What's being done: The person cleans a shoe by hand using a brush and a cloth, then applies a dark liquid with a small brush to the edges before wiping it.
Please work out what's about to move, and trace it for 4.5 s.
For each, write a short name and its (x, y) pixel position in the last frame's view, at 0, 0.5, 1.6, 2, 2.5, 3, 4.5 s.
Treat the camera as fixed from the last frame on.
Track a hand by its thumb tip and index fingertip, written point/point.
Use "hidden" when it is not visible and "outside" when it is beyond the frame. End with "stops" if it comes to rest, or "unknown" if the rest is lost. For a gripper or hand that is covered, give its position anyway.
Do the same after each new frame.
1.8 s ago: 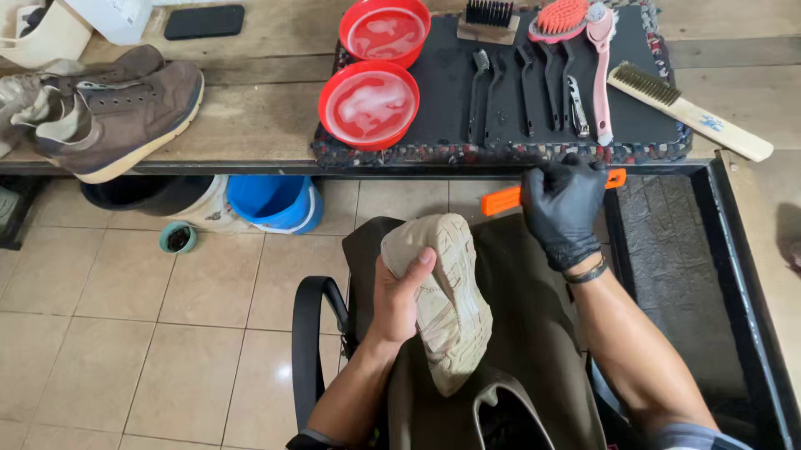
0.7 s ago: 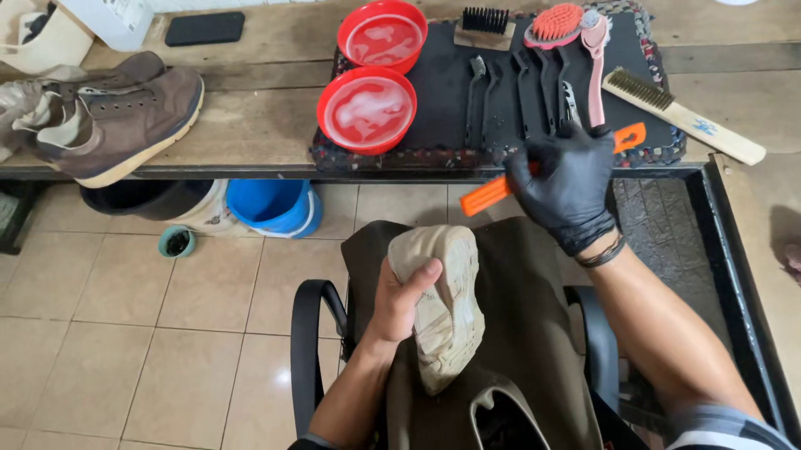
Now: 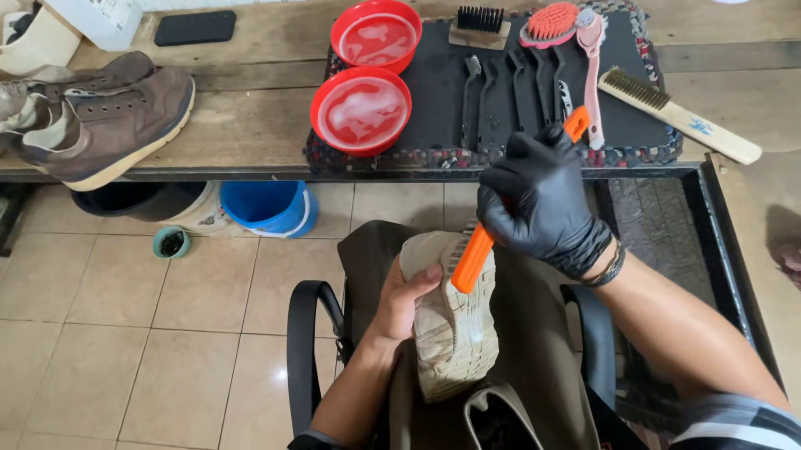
beige sneaker: (452, 315) (452, 314) (450, 308) (447, 307) (451, 317) (444, 307) (437, 294)
orange-handled brush: (519, 200) (521, 201) (547, 159) (517, 208) (526, 179) (502, 218) (548, 139)
left hand: (452, 265)/(449, 252) (446, 254)/(455, 254) (434, 234)/(433, 228) (417, 232)/(419, 224) (428, 235)/(430, 235) (430, 224)/(436, 229) (403, 239)/(401, 219)
right hand: (479, 187)/(495, 206) (469, 207)/(486, 206) (507, 152)/(535, 170) (473, 208)/(502, 220) (475, 190)/(506, 194) (449, 236)/(484, 240) (540, 129)/(538, 121)

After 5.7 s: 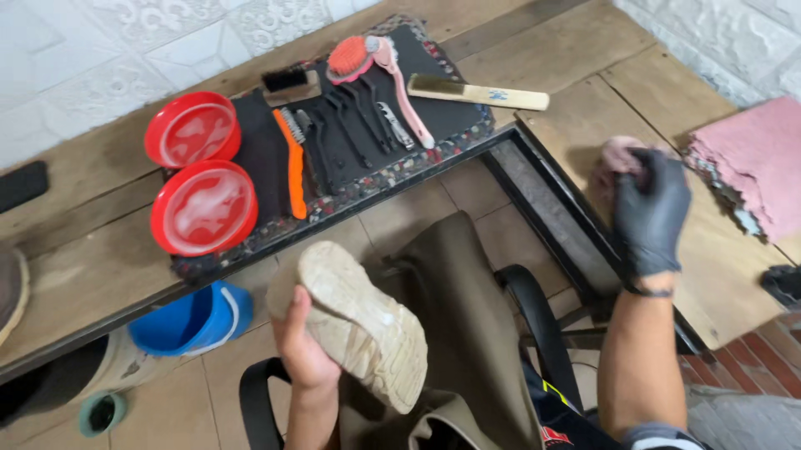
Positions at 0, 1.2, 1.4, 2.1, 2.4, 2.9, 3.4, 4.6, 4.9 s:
beige sneaker: (360, 324) (312, 282) (319, 309) (335, 329) (329, 338) (337, 338) (338, 336) (331, 333) (295, 325)
dusty pink cloth: (622, 162) (337, 317) (379, 345) (413, 307) (309, 300) (270, 299) (293, 298) (308, 300) (351, 339)
left hand: (299, 293)/(306, 261) (309, 293)/(290, 267) (265, 285)/(279, 254) (249, 299)/(274, 262) (251, 293)/(270, 262) (260, 283)/(271, 261) (273, 282)/(278, 251) (266, 285)/(281, 262) (193, 306)/(221, 268)
right hand: (625, 168)/(631, 150) (366, 349)/(360, 314) (424, 327)/(403, 314) (464, 300)/(454, 291) (355, 338)/(334, 298) (343, 328)/(312, 280) (342, 309)/(312, 259) (344, 336)/(316, 287) (397, 333)/(372, 314)

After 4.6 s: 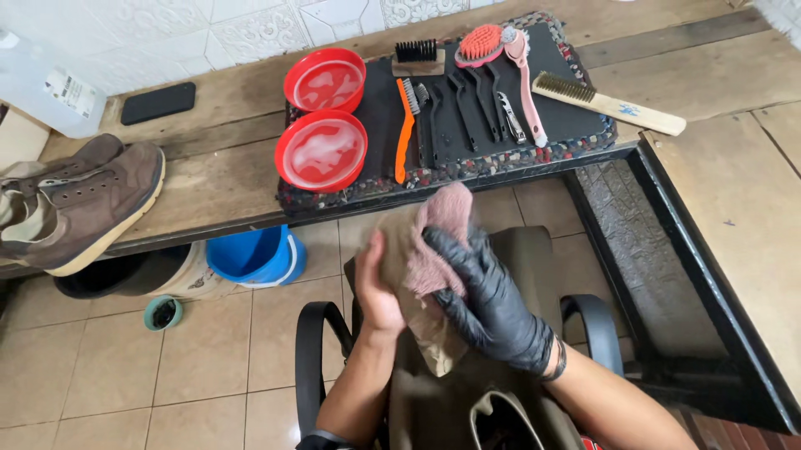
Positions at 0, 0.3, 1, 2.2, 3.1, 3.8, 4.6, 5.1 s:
beige sneaker: (417, 288) (390, 269) (419, 286) (424, 289) (369, 257) (398, 261) (423, 279) (431, 290)
dusty pink cloth: (439, 238) (466, 285) (479, 252) (456, 233) (437, 274) (475, 274) (459, 230) (462, 231)
left hand: (376, 226)/(387, 212) (316, 224)/(342, 201) (379, 230)/(401, 212) (403, 235)/(408, 214) (309, 220)/(326, 195) (335, 225)/(350, 196) (394, 224)/(401, 208) (411, 235)/(428, 222)
right hand: (438, 290)/(427, 237) (487, 302)/(468, 277) (496, 303)/(481, 246) (458, 309)/(442, 240) (460, 320)/(446, 292) (486, 300)/(473, 273) (456, 313)/(455, 251) (454, 313)/(449, 249)

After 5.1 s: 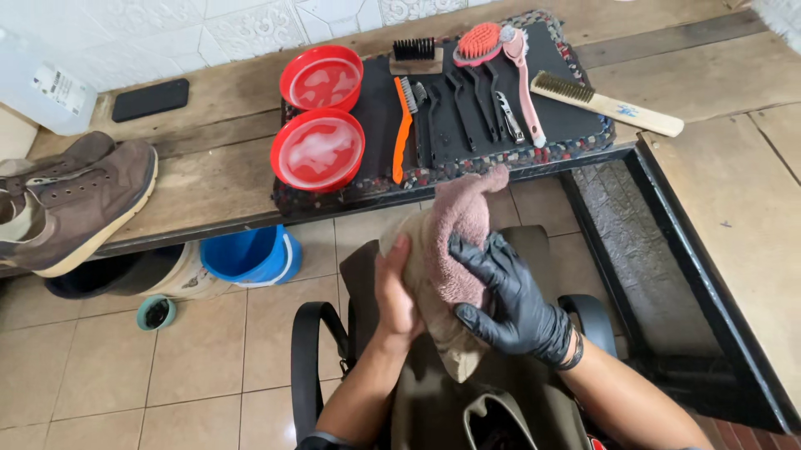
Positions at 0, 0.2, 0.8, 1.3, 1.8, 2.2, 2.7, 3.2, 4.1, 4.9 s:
beige sneaker: (429, 290) (400, 259) (421, 272) (423, 272) (425, 273) (427, 275) (425, 274) (432, 275) (430, 271) (449, 261)
dusty pink cloth: (461, 231) (440, 264) (457, 247) (660, 198) (684, 214) (735, 211) (734, 220) stops
left hand: (409, 234)/(426, 221) (350, 211)/(374, 192) (385, 217)/(398, 206) (376, 231)/(387, 215) (380, 229)/(398, 213) (383, 231)/(401, 214) (380, 230)/(393, 215) (385, 231)/(402, 213) (364, 229)/(379, 206) (358, 233)/(381, 208)
right hand: (453, 313)/(447, 249) (447, 334)/(435, 279) (466, 299)/(460, 258) (675, 231)/(704, 199) (667, 225)/(694, 198) (719, 203)/(754, 192) (775, 238)/(770, 227) (610, 251)/(605, 225) (489, 305)/(469, 283) (527, 273)/(518, 249)

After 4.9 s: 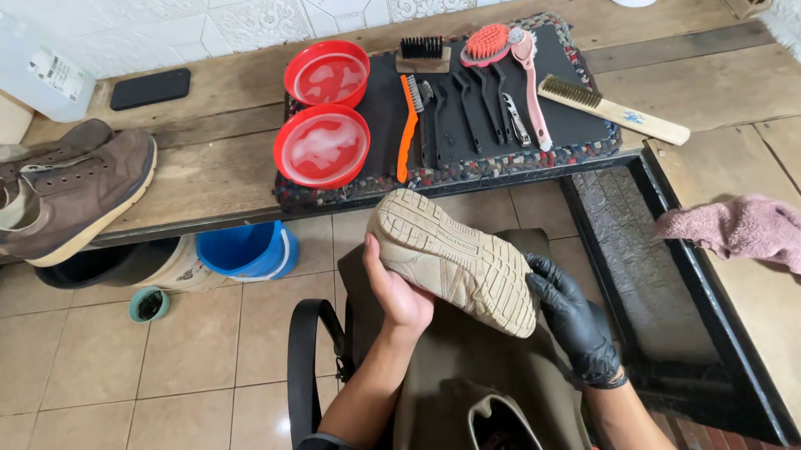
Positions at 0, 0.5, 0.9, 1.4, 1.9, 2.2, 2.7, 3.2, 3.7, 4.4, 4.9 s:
beige sneaker: (453, 261) (486, 264) (492, 287) (479, 279) (465, 266) (440, 262) (422, 255) (406, 236) (406, 242) (410, 266) (401, 258)
small black brush: (486, 105) (486, 105) (486, 105) (486, 105) (486, 105) (486, 105) (486, 105) (486, 105) (485, 85) (395, 51) (366, 62)
left hand: (364, 230)/(387, 206) (487, 305)/(480, 240) (519, 338)/(533, 269) (497, 340)/(513, 292) (501, 298)/(510, 283) (460, 261)/(446, 248) (431, 265)/(417, 243) (431, 262)/(416, 239) (428, 267)/(429, 266) (438, 294)/(412, 285) (425, 280)/(390, 264)
right hand: (530, 276)/(521, 252) (558, 245)/(541, 230) (571, 256)/(552, 237) (560, 271)/(530, 241) (563, 291)/(531, 246) (521, 318)/(506, 257) (519, 303)/(504, 251) (524, 190)/(524, 154) (489, 112)/(498, 95) (408, 49)/(415, 62) (380, 72)/(360, 55)

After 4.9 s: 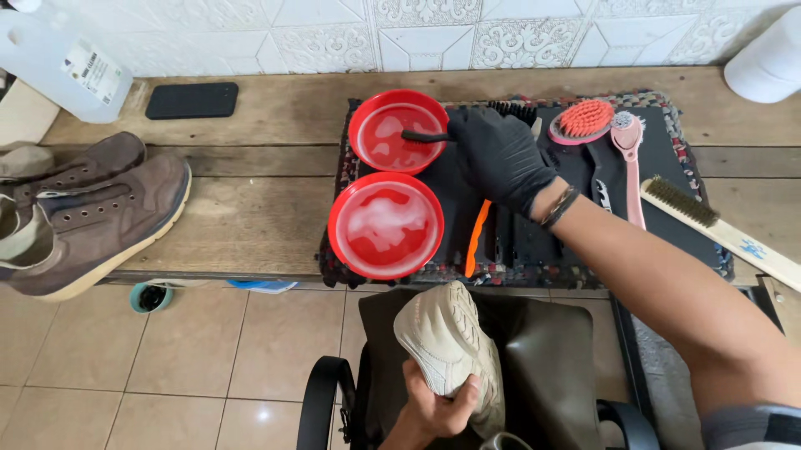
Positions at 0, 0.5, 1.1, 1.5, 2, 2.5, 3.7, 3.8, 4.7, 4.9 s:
beige sneaker: (449, 350) (473, 400) outside outside outside outside (507, 448) (506, 449) (516, 447) (512, 443)
small black brush: (456, 136) (445, 208) (584, 331) (592, 386) (600, 440) outside (614, 446) outside (606, 439) outside
left hand: (474, 384)/(436, 355) (477, 413)/(479, 394) (480, 444)/(474, 431) outside outside/(527, 431) outside outside outside outside outside
right hand: (464, 144)/(445, 120) (469, 201)/(457, 196) (587, 315)/(581, 310) (588, 365)/(580, 374) (560, 437)/(564, 396) (638, 410)/(642, 448) (599, 370)/(625, 401) (575, 414)/(609, 444) (593, 371)/(621, 401) (574, 402)/(601, 425)

